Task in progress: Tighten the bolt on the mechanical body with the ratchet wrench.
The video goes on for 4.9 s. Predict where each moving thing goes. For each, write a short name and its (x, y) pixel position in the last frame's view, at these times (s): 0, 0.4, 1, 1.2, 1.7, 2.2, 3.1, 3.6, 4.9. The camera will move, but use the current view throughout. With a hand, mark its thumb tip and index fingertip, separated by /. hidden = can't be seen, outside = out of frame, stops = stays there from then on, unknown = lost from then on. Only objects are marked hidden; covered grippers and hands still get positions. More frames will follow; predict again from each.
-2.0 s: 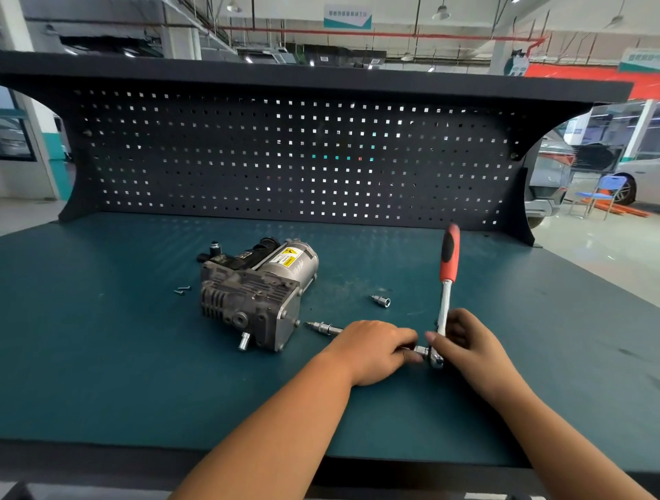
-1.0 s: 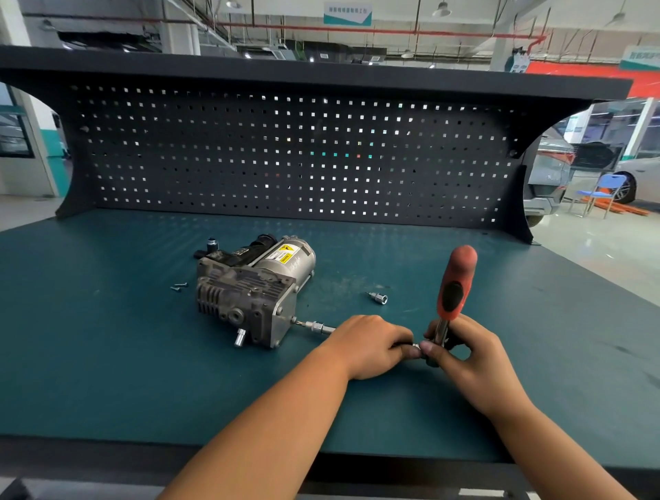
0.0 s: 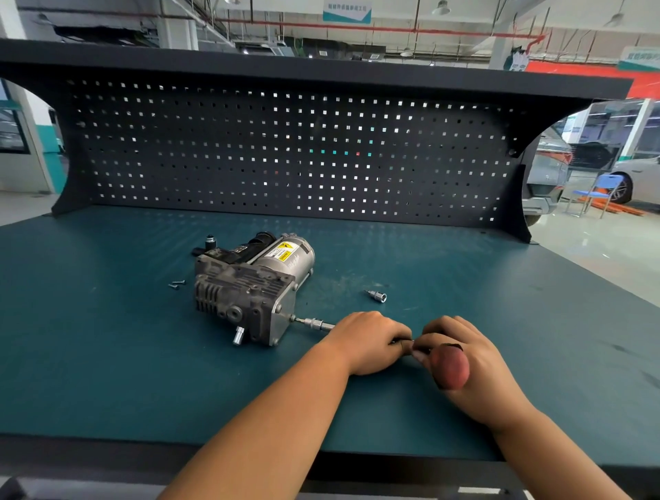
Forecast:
red-handled ratchet wrench: (445, 363) (429, 400) (439, 309) (442, 281) (433, 305) (432, 354) (438, 286) (427, 305) (434, 291)
left hand: (404, 339)/(399, 350) (417, 333)/(389, 344) (418, 341)/(383, 355) (419, 361)/(378, 350) (416, 349)/(387, 343) (405, 338)/(387, 342) (411, 344)/(380, 345) (412, 343)/(371, 349) (398, 317)/(374, 337)
right hand: (417, 360)/(411, 351) (408, 369)/(416, 335) (408, 344)/(428, 348) (419, 314)/(428, 344) (418, 318)/(423, 336) (416, 361)/(415, 344) (413, 324)/(416, 326) (413, 325)/(420, 337) (419, 311)/(428, 334)

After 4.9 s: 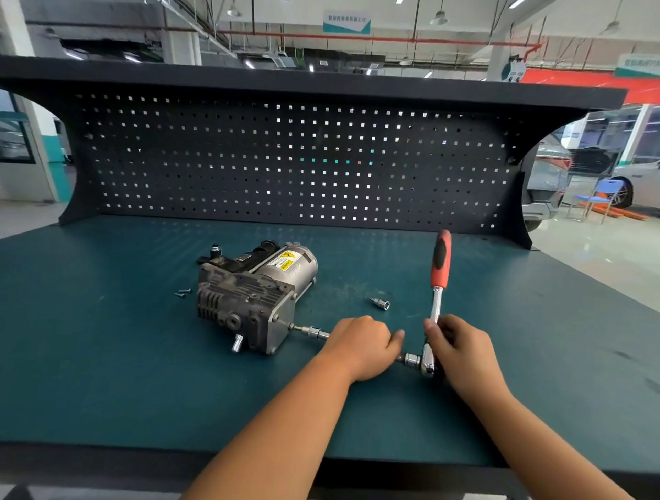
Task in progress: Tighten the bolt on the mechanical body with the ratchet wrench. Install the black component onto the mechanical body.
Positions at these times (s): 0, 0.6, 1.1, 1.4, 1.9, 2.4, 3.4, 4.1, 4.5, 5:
red-handled ratchet wrench: (436, 299) (441, 297) (435, 309) (413, 327) (413, 335) (435, 297) (462, 287) (389, 318) (374, 345) (376, 345)
long extension bar with bit: (356, 344) (354, 343) (354, 345) (353, 340) (353, 339) (354, 344) (413, 326) (435, 319) stops
left hand: (402, 324)/(377, 345) (398, 319)/(376, 345) (397, 327)/(373, 351) (395, 324)/(378, 336) (394, 318)/(375, 336) (397, 323)/(374, 343) (410, 341)/(420, 308) (405, 352)/(412, 339) (325, 329)/(327, 329) (246, 286)/(210, 272)
right hand: (422, 318)/(432, 341) (427, 322)/(433, 339) (422, 326)/(438, 354) (409, 336)/(418, 348) (412, 336)/(420, 345) (417, 317)/(424, 354) (446, 312)/(462, 346) (406, 341)/(435, 351) (395, 348)/(409, 347) (395, 350)/(415, 350)

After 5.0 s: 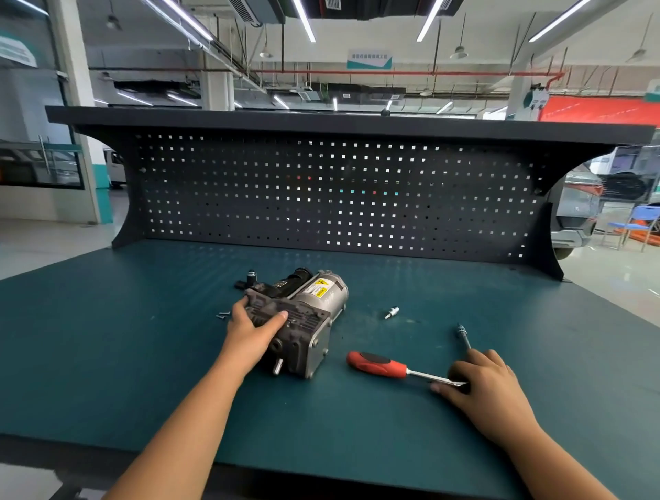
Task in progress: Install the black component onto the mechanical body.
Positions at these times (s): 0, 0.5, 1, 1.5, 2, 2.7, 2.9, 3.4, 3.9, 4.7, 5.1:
metal air compressor body: (295, 319) (321, 328) (342, 329) (344, 322) (318, 319) (323, 324) (325, 321) (325, 318) (319, 341) (346, 353) (349, 354)
red-handled ratchet wrench: (415, 373) (426, 335) stops
long extension bar with bit: (469, 347) (497, 337) stops
left hand: (285, 311)/(252, 296) (321, 338)/(282, 314) (346, 363)/(320, 329) (302, 301)/(327, 314) (285, 286)/(304, 304) (265, 277)/(272, 260) (271, 269)/(283, 264) (266, 267)/(270, 270) (257, 281)/(259, 297) (275, 286)/(281, 297) (251, 301)/(254, 299)
right hand: (427, 379)/(446, 381) (447, 370)/(466, 372) (486, 368)/(482, 348) (294, 386)/(312, 318) (325, 327)/(343, 285) (349, 298)/(353, 287) (353, 292)/(353, 293) (347, 295)/(367, 274) (342, 301)/(352, 307) (382, 318)/(384, 323) (384, 319)/(385, 319)

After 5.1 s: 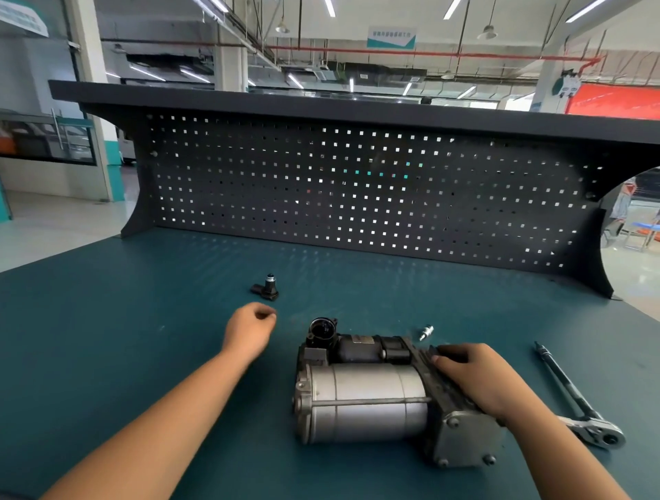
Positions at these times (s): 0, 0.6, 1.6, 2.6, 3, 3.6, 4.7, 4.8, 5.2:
metal air compressor body: (388, 394) (388, 394) (398, 397) (415, 429) (436, 437) (451, 434) (449, 432) (443, 431) (421, 432)
black plastic valve component: (266, 289) (272, 279) (285, 319) (318, 354) (352, 367) (399, 398) (408, 416) (407, 418) (395, 444)
left hand: (272, 316)/(275, 313) (282, 281)/(270, 276) (282, 300)/(290, 290) (319, 337)/(335, 347) (350, 343)/(364, 359) (406, 365)/(401, 379) (381, 401)/(399, 373) (384, 407)/(397, 377) (379, 436)/(385, 404)
right hand: (431, 354)/(429, 351) (430, 357)/(427, 345) (253, 406)/(301, 362) (392, 488)/(374, 449) (455, 495)/(432, 456) (503, 493)/(471, 461) (409, 414)/(394, 367) (410, 422)/(391, 363) (389, 479)/(397, 425)

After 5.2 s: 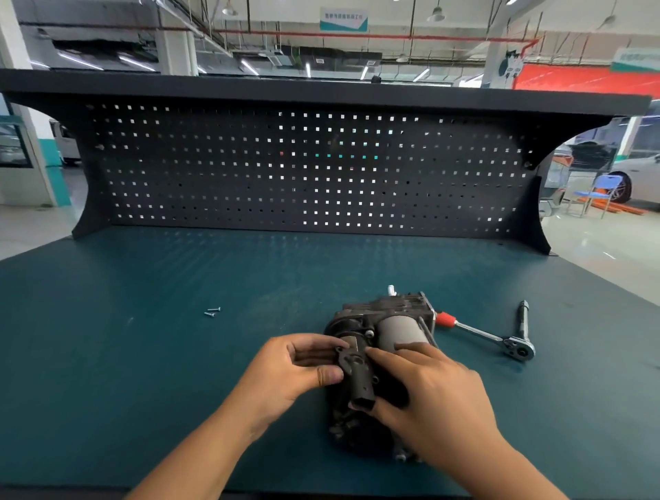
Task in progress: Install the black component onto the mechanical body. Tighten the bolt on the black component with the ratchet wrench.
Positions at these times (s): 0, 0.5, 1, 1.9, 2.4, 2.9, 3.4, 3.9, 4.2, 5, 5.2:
metal air compressor body: (384, 371) (342, 334) (359, 321) stops
red-handled ratchet wrench: (467, 328) (467, 328) (467, 328) (467, 328) (467, 328) (467, 328) (467, 328) (467, 328) (467, 328) outside outside
long extension bar with bit: (523, 321) (523, 321) (523, 321) (523, 321) (523, 321) (523, 321) (523, 321) (523, 321) (523, 321) (542, 305) (582, 304)
black plastic valve component: (357, 373) (379, 348) (412, 318) (409, 322) (405, 325) (406, 325) (408, 324) (409, 323) stops
small silver screw: (208, 314) (208, 314) (208, 314) (208, 314) (236, 313) (264, 312) (390, 312) (390, 315) (389, 315) stops
left hand: (346, 376)/(350, 350) (359, 357)/(356, 334) (386, 322)/(388, 307) (387, 323)/(392, 315) (207, 314)/(214, 305) (264, 302)/(269, 300) (388, 296)/(394, 297) (386, 305)/(398, 306) (385, 314)/(391, 310) (414, 295)/(425, 289) (589, 322)/(588, 295)
right hand: (358, 410)/(363, 368) (368, 355)/(368, 312) (426, 316)/(411, 309) (407, 327)/(405, 314) (406, 326)/(396, 317) (408, 325)/(399, 317) (413, 330)/(399, 318) (417, 328)/(397, 316) (479, 310)/(475, 302) (615, 237)/(609, 250) (624, 228)/(617, 234)

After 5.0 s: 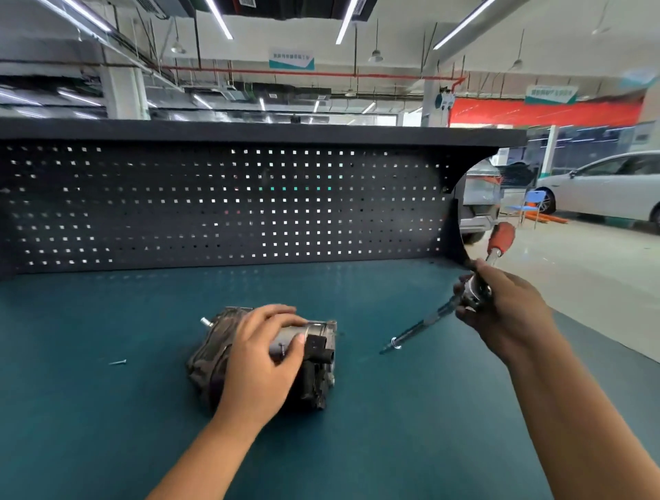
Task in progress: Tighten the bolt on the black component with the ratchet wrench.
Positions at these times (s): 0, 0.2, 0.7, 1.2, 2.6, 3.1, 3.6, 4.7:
red-handled ratchet wrench: (491, 260) (486, 262) (522, 306) (552, 328) (478, 358) (478, 358) (477, 362) (482, 363)
long extension bar with bit: (421, 326) (443, 327) (488, 319) (520, 301) (446, 341) (468, 336) stops
short chrome bit socket: hidden hidden hidden hidden hidden hidden (426, 301) (461, 293)
left hand: (301, 329)/(309, 322) (445, 341)/(444, 315) (486, 312)/(473, 337) (489, 301)/(443, 327) (407, 339)/(400, 323) (333, 328)/(324, 323) (420, 299)/(423, 290) (457, 291)/(455, 282)
right hand: (471, 258)/(465, 271) (468, 252)/(459, 258) (477, 267)/(464, 306) (473, 278)/(495, 314) (484, 306)/(477, 321) (484, 303)/(475, 320) (471, 305)/(474, 320) (480, 296)/(479, 320)

